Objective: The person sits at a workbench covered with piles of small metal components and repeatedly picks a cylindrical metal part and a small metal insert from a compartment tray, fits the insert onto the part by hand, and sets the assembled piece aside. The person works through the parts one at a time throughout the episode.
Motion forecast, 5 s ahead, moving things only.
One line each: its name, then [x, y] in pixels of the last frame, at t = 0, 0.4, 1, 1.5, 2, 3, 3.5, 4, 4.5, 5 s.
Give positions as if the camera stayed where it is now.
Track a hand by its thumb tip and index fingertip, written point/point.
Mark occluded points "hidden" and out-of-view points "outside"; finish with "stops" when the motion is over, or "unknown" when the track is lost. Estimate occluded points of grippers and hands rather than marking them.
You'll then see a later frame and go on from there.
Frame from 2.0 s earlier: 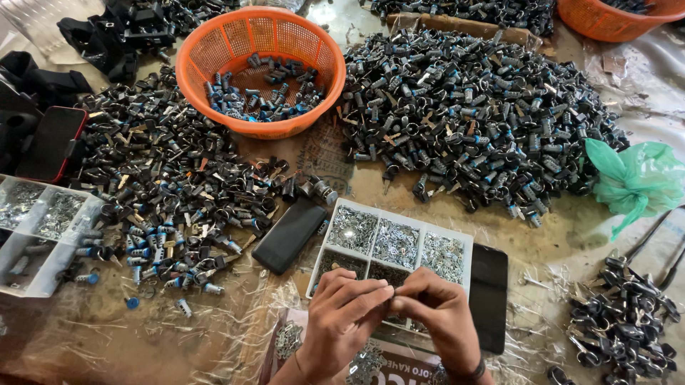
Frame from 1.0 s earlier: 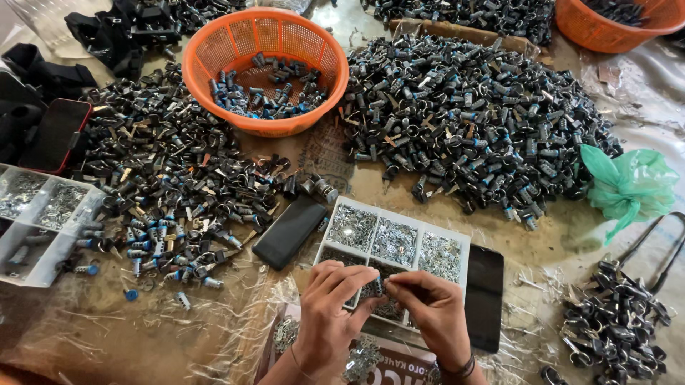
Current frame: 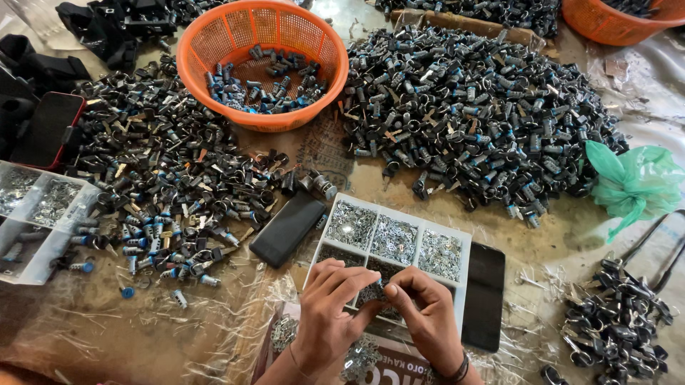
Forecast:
right hand: [389, 289]/[390, 294] [388, 292]/[391, 295] [405, 283]/[401, 290] [395, 293]/[393, 295] [398, 286]/[405, 274] [395, 293]/[394, 287] [395, 291]/[394, 290] [396, 287]/[403, 269] [398, 288]/[399, 287] [400, 294]/[400, 284]

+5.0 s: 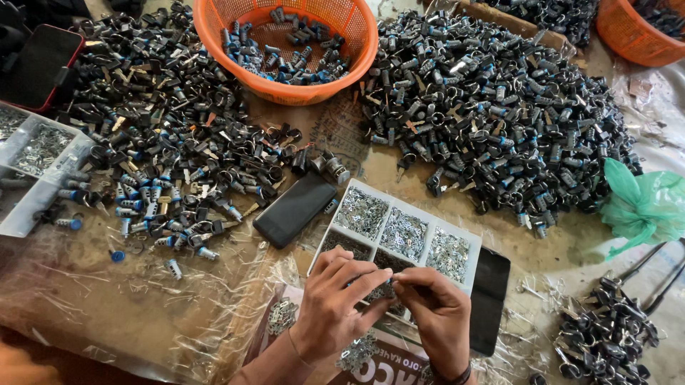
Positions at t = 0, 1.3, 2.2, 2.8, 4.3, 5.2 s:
grey lock cylinder with blue cap: [385, 288] [389, 288] [391, 295] hidden outside outside
black-headed keys on a ring: [538, 381] [538, 381] [538, 381] [538, 381] outside [514, 371]
left hand: [387, 299]/[387, 271] [386, 296]/[392, 272] [369, 303]/[393, 278] [390, 305]/[389, 279] outside/[393, 382] outside
right hand: [401, 289]/[402, 279] [403, 294]/[411, 281] [389, 298]/[397, 279] [419, 322]/[435, 286] outside/[528, 374] outside

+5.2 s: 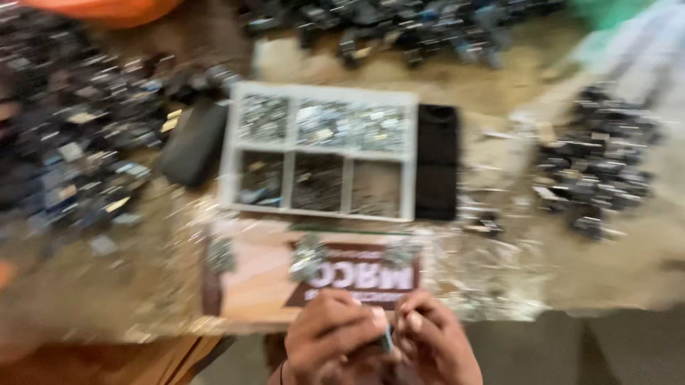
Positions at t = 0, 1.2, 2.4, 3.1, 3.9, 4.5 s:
grey lock cylinder with blue cap: [387, 338] [287, 314] [345, 337] [354, 338] [319, 325] [340, 340]
left hand: [387, 347]/[371, 319] [302, 326]/[276, 299] [353, 353]/[335, 316] [352, 351]/[342, 323] [329, 341]/[309, 311] [349, 361]/[332, 323]
right hand: [395, 333]/[397, 311] [340, 328]/[357, 285] [375, 345]/[374, 334] [366, 331]/[365, 315] [360, 347]/[356, 322] [375, 333]/[385, 325]

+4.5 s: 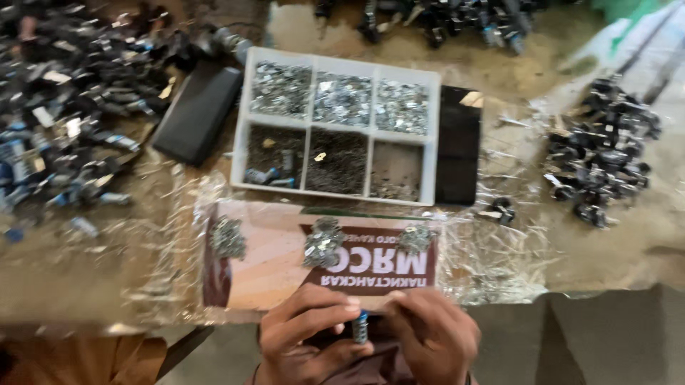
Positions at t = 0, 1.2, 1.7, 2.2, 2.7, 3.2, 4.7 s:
grey lock cylinder with blue cap: [361, 326] [356, 315] [355, 312] [368, 324] [376, 331] [384, 335] [367, 318]
left hand: [370, 348]/[354, 309] [365, 338]/[349, 301] [362, 332]/[346, 298] [373, 345]/[360, 304] [380, 350]/[369, 312] [385, 353]/[378, 317] [375, 337]/[361, 300]
right hand: [387, 318]/[399, 310] [388, 292]/[411, 263] [379, 312]/[398, 278] [400, 331]/[404, 318] [401, 341]/[407, 335] [395, 332]/[404, 329] [390, 312]/[406, 283]

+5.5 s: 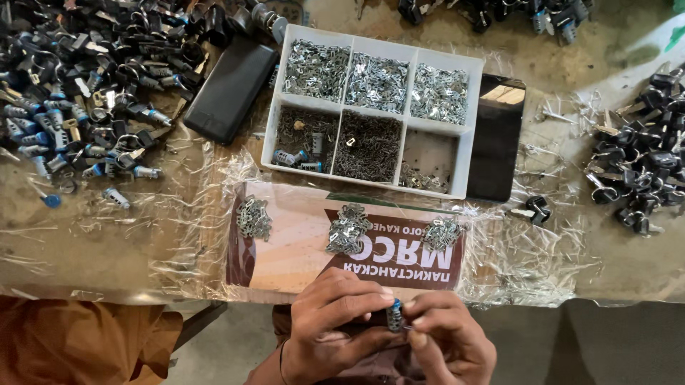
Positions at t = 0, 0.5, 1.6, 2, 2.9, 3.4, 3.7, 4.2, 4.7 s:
grey lock cylinder with blue cap: [395, 315] [398, 311] [394, 317] [387, 320] [395, 315] [396, 321] [339, 308] [245, 301] [322, 310]
left hand: [398, 333]/[386, 297] [390, 325]/[390, 295] [385, 328]/[389, 310] [381, 325]/[378, 314] [386, 326]/[388, 303] [406, 343]/[403, 323] [339, 328]/[319, 304] [266, 310]/[232, 286] [335, 322]/[310, 291]
right hand: [416, 329]/[419, 321] [408, 314]/[414, 305] [404, 322]/[404, 306] [400, 322]/[393, 306] [402, 317]/[404, 305] [403, 325]/[405, 309] [356, 306]/[356, 280] [318, 297]/[319, 266] [373, 301]/[379, 295]

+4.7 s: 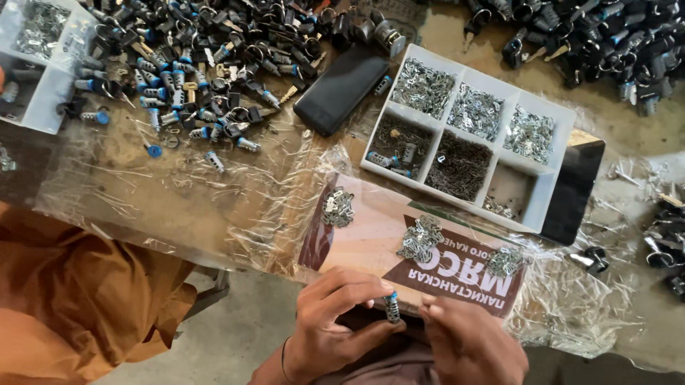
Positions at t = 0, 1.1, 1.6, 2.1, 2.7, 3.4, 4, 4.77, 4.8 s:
grey lock cylinder with blue cap: [392, 308] [408, 320] [422, 319] [431, 329] [443, 322] [421, 310] [430, 309] [441, 330] [440, 330]
black-headed keys on a ring: [594, 260] [594, 260] [594, 260] [594, 260] [594, 260] [594, 260] [575, 300] [464, 322] [463, 321]
left hand: [398, 322]/[386, 287] [414, 340]/[408, 302] [423, 340]/[420, 300] [432, 349]/[428, 307] [438, 340]/[442, 304] [407, 313]/[421, 303] [416, 313]/[426, 301] [431, 332]/[438, 318] [429, 331]/[437, 318]
right hand: [426, 312]/[435, 308] [424, 291]/[437, 269] [448, 330]/[451, 319] [437, 340]/[455, 334] [451, 336]/[456, 303] [523, 303]/[535, 294] [568, 317]/[583, 312] [459, 344]/[476, 323] [457, 343]/[474, 322]

